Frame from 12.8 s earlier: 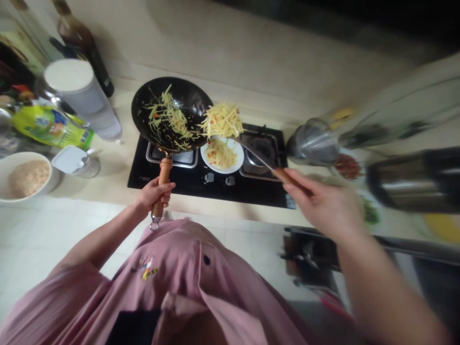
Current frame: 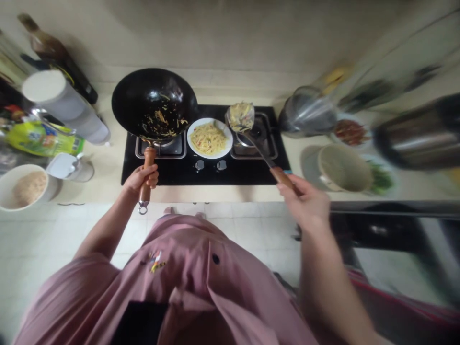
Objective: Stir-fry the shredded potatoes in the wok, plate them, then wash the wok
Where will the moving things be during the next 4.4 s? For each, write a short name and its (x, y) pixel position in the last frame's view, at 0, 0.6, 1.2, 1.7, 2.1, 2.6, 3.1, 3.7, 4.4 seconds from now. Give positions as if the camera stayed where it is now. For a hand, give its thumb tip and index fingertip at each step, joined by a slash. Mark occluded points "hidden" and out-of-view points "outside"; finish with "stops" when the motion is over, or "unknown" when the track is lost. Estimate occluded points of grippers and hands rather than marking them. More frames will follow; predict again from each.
metal spatula with wooden handle: (263, 155) (257, 152) (254, 152) (259, 153) (253, 153) (251, 154) (244, 158) (248, 156) (169, 124)
left hand: (159, 166)/(154, 170) (163, 206)/(163, 199) (152, 201)/(139, 194) (167, 205)/(150, 198) (238, 165)/(258, 176) (231, 157)/(264, 164) (227, 158)/(261, 164) (230, 157)/(251, 169) (198, 179)/(199, 178)
right hand: (278, 183)/(286, 176) (283, 178)/(282, 171) (281, 179)/(281, 171) (280, 180)/(277, 172) (270, 186)/(271, 175) (264, 194)/(264, 179) (262, 195)/(257, 181) (263, 192)/(261, 176) (188, 140)/(181, 133)

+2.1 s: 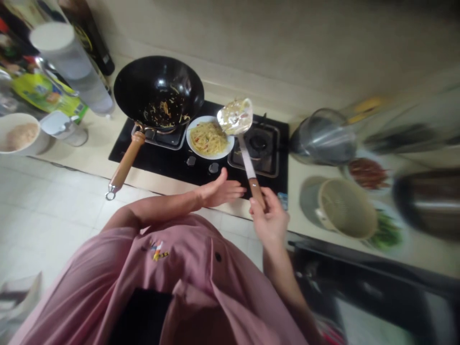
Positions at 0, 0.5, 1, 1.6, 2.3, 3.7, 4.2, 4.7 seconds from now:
metal spatula with wooden handle: (247, 161) (243, 160) (235, 161) (237, 159) (169, 104) (177, 110) stops
beige plastic colander: (347, 209) (347, 209) (347, 209) (347, 209) (347, 209) hidden hidden (380, 221)
left hand: (224, 167)/(243, 184) (222, 158)/(253, 173) (218, 157)/(250, 172) (221, 157)/(238, 175) (182, 170)/(184, 171) (205, 154)/(200, 148) (208, 151)/(201, 144) (208, 144)/(202, 137)
right hand: (250, 197)/(257, 187) (242, 203)/(247, 189) (239, 203)/(240, 189) (240, 200)/(244, 184) (180, 127)/(177, 119) unknown

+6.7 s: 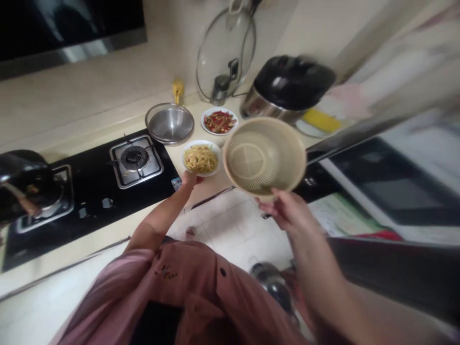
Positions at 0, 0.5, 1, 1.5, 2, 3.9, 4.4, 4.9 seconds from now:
black wok with wooden handle: (20, 185) (20, 185) (20, 185) (9, 194) outside hidden hidden hidden
beige plastic colander: (264, 157) (166, 116) (163, 127) (163, 127) (163, 127) hidden hidden hidden
right hand: (258, 178)/(257, 178) (177, 120)/(175, 123) (132, 197)/(138, 192) (35, 266)/(50, 258) (97, 274)/(105, 264) outside outside unknown

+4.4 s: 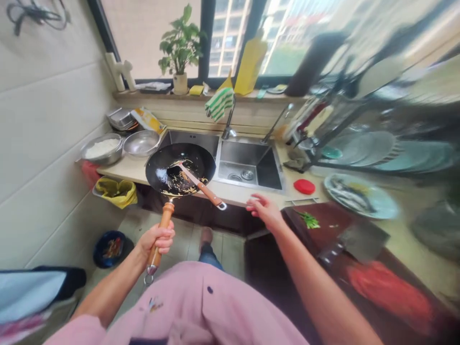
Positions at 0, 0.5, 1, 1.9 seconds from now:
black wok with wooden handle: (180, 170) (194, 138) (193, 141) (195, 147)
metal spatula with wooden handle: (199, 184) (199, 184) (199, 184) (225, 181)
left hand: (171, 233)/(167, 229) (193, 181)/(188, 183) (190, 175)/(186, 177) (192, 172)/(188, 173)

